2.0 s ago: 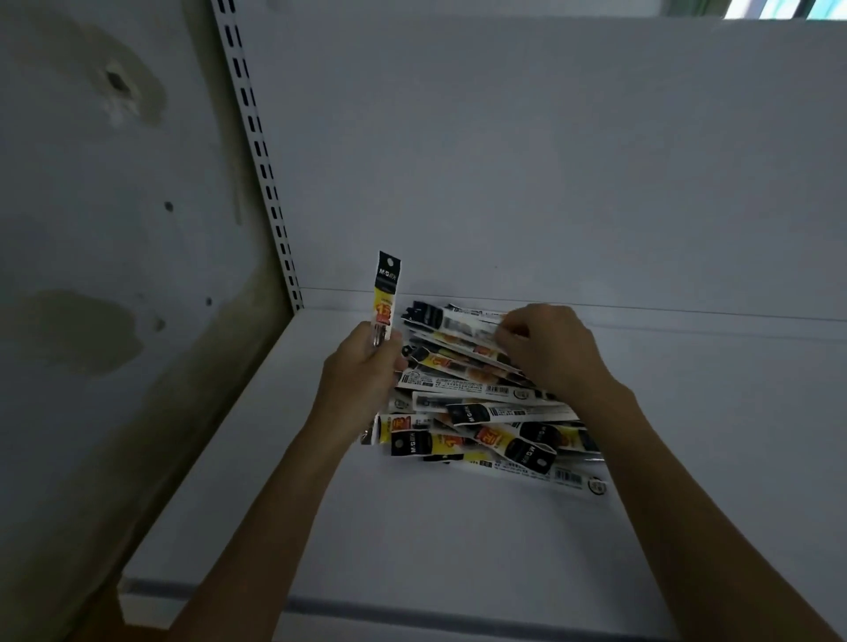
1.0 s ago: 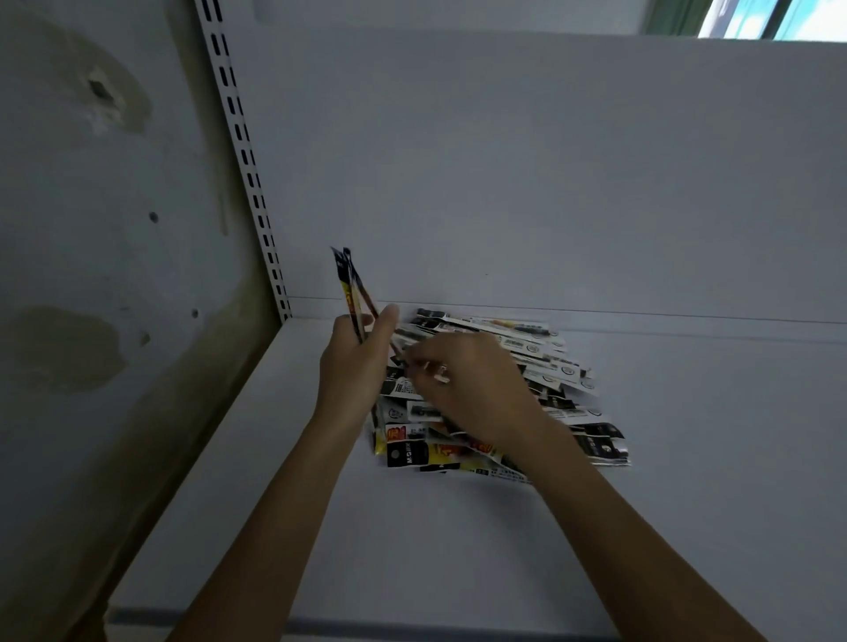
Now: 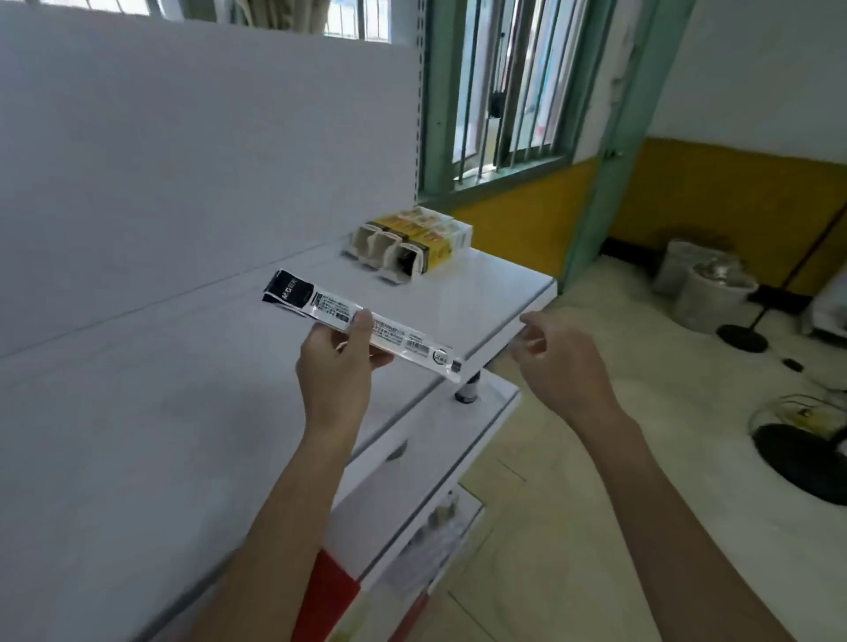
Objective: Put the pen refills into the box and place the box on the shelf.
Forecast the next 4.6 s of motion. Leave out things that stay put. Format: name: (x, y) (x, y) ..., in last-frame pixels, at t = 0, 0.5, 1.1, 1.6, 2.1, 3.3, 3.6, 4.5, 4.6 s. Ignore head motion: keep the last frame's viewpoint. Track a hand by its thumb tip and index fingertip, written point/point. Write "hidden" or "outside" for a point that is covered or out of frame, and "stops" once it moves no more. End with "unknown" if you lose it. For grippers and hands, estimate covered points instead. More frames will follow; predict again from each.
bunch of packaged pen refills: (363, 326) (483, 244) (366, 233) (378, 249) (424, 222) hidden hidden hidden hidden
yellow pen refill box: (431, 248) (431, 248) (443, 238) (446, 236) (444, 226) (434, 246) stops
left hand: (361, 311)/(369, 319) (482, 230)/(482, 230) (355, 222)/(361, 222) (374, 237)/(357, 238) (408, 203)/(405, 210) (409, 392)/(378, 384) (311, 581)/(241, 604) outside outside
right hand: (513, 337)/(517, 312) (546, 257)/(547, 245) (436, 239)/(426, 229) (450, 248)/(431, 223) (450, 246)/(436, 217) (384, 331)/(334, 304) (254, 498)/(156, 479) outside outside

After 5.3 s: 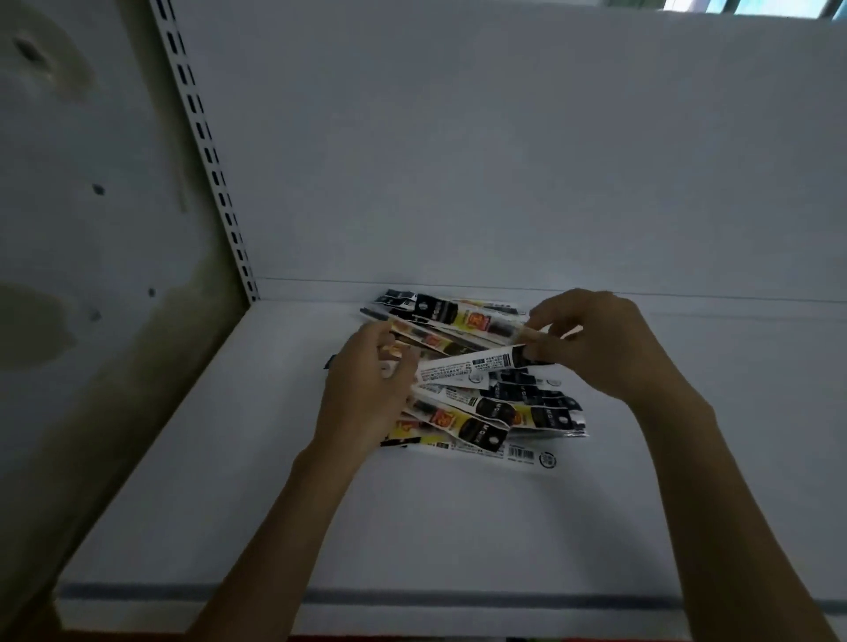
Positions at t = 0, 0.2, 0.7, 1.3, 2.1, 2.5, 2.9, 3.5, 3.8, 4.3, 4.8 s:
bunch of packaged pen refills: (470, 319) (435, 292) (375, 311) (331, 285) (619, 352) outside outside outside outside outside outside
left hand: (412, 343)/(399, 317) (448, 360)/(435, 339) (383, 279)/(394, 297) (334, 289)/(349, 263) (633, 358)/(636, 369) outside outside outside outside outside outside
right hand: (518, 342)/(521, 328) (467, 326)/(480, 317) (370, 344)/(371, 332) (438, 305)/(424, 309) (731, 372)/(775, 330) outside outside outside outside outside outside

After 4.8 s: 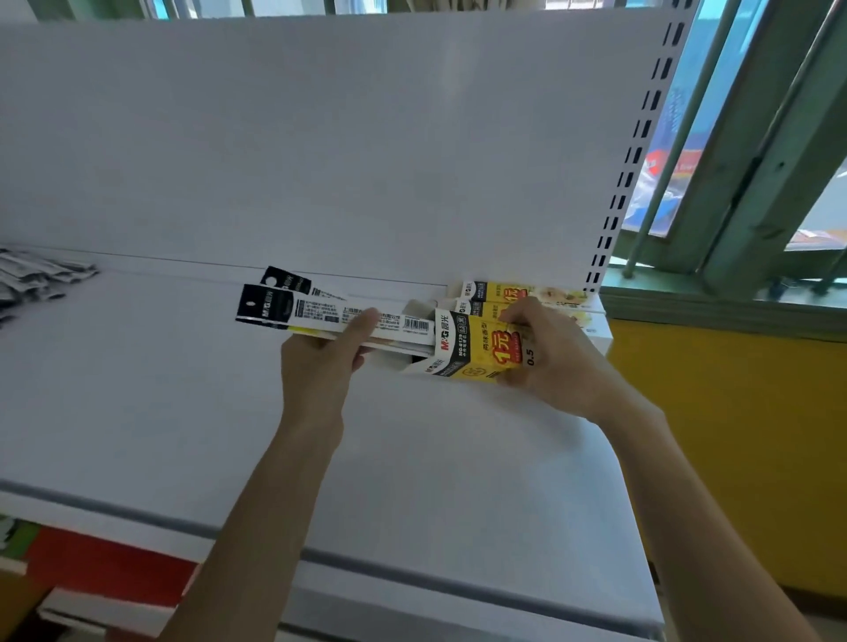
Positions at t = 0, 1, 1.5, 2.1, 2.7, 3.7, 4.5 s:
bunch of packaged pen refills: (344, 319) (384, 340) (410, 350) hidden hidden hidden hidden
yellow pen refill box: (510, 347) (499, 358) (500, 358) (514, 357) (535, 366) stops
left hand: (368, 307)/(357, 303) (415, 321)/(408, 325) (393, 333)/(393, 314) (437, 350)/(449, 346) (45, 373)/(47, 337) outside outside
right hand: (492, 375)/(498, 322) (482, 388)/(484, 331) (484, 388)/(486, 329) (502, 381)/(505, 328) (151, 322)/(158, 262) outside outside

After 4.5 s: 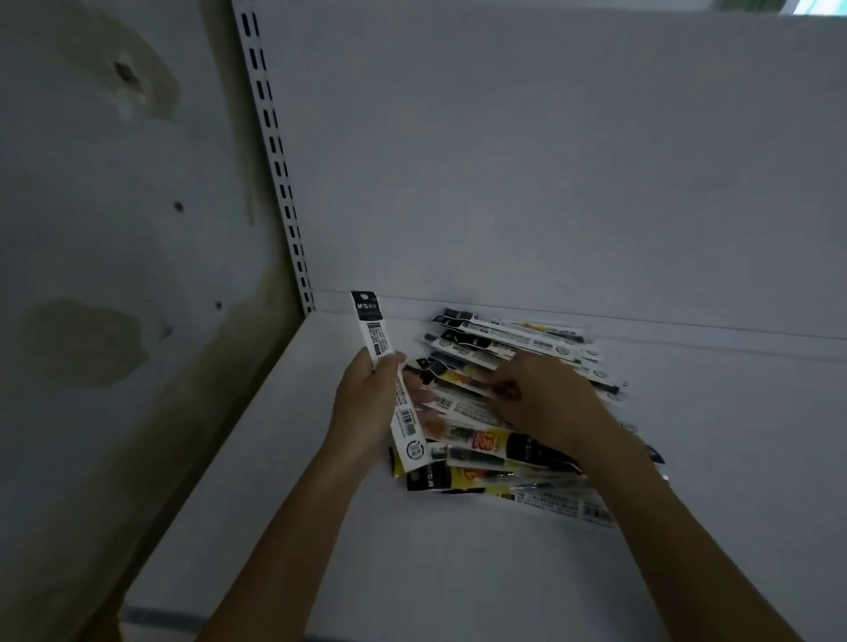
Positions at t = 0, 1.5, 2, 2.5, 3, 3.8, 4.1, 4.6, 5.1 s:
bunch of packaged pen refills: (390, 380) (400, 380) (560, 375) outside outside outside outside outside outside
left hand: (395, 355)/(408, 357) (397, 323)/(452, 357) (577, 350)/(600, 386) outside outside outside outside outside outside
right hand: (484, 389)/(482, 377) (423, 385)/(397, 382) (710, 411)/(678, 393) outside outside outside outside outside outside

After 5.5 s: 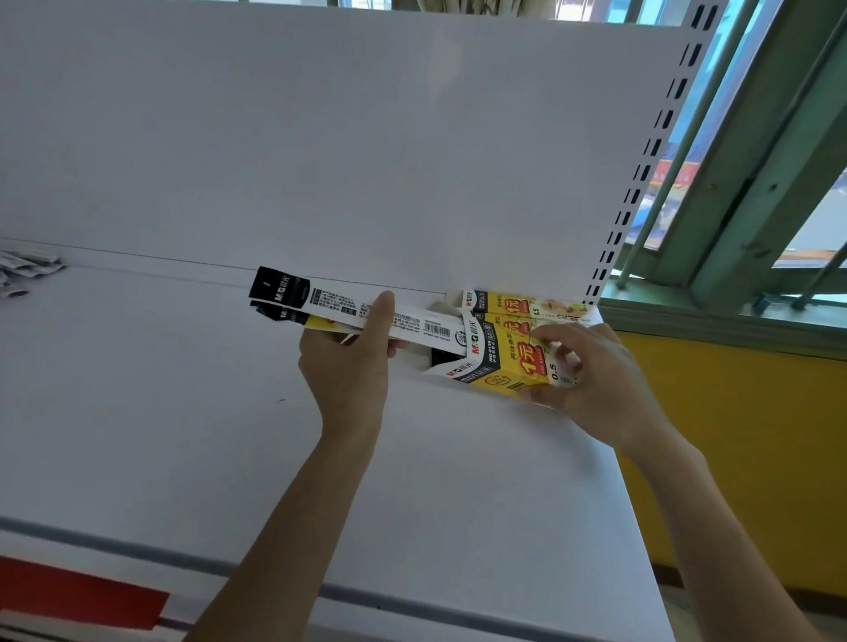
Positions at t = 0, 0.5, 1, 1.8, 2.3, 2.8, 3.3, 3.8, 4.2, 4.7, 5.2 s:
bunch of packaged pen refills: (364, 314) (363, 325) (323, 312) (379, 344) (399, 349) (418, 350) hidden hidden hidden hidden hidden
yellow pen refill box: (529, 360) (517, 378) (523, 369) (525, 373) (513, 371) (507, 366) (508, 374) (544, 381) stops
left hand: (386, 291)/(371, 290) (393, 309)/(380, 321) (352, 287)/(336, 288) (418, 318)/(400, 330) (364, 294)/(373, 320) (408, 326)/(407, 328) (441, 354)/(454, 345) (303, 368)/(295, 332) outside outside outside
right hand: (518, 391)/(523, 325) (507, 404)/(510, 340) (514, 398)/(519, 333) (511, 405)/(518, 338) (499, 399)/(506, 334) (495, 392)/(502, 329) (496, 392)/(501, 331) (359, 295)/(359, 252) outside outside outside

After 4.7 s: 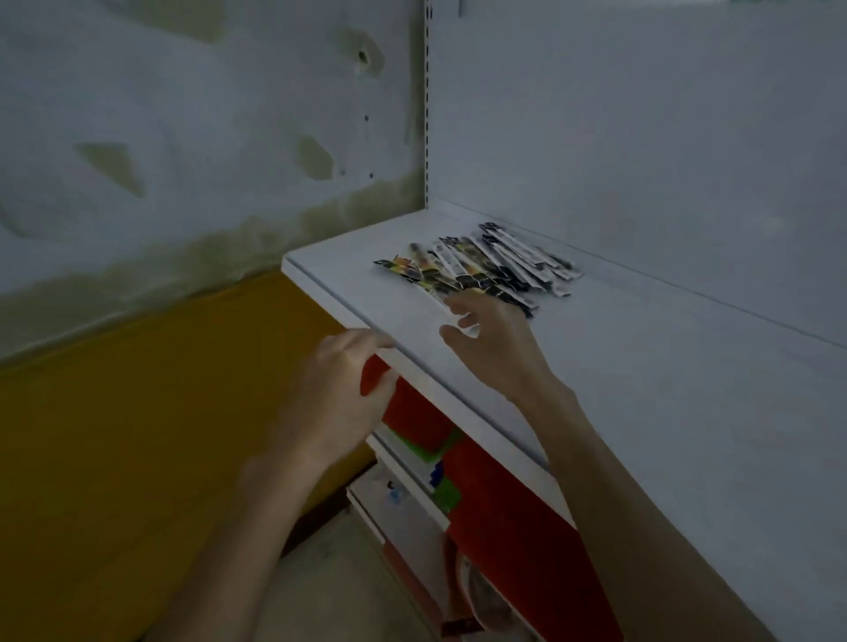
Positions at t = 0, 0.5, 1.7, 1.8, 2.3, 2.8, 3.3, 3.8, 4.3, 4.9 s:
bunch of packaged pen refills: hidden hidden (421, 200) (418, 203) (424, 204) (484, 231) outside outside outside outside
left hand: (395, 360)/(399, 331) (398, 269)/(419, 263) (432, 200)/(437, 187) (434, 200)/(437, 184) (435, 195)/(451, 207) (515, 226)/(509, 232) outside unknown
right hand: (441, 322)/(442, 293) (458, 257)/(470, 258) (474, 265)/(481, 269) (483, 255)/(487, 263) (440, 189)/(449, 185) (574, 227)/(589, 221) outside unknown

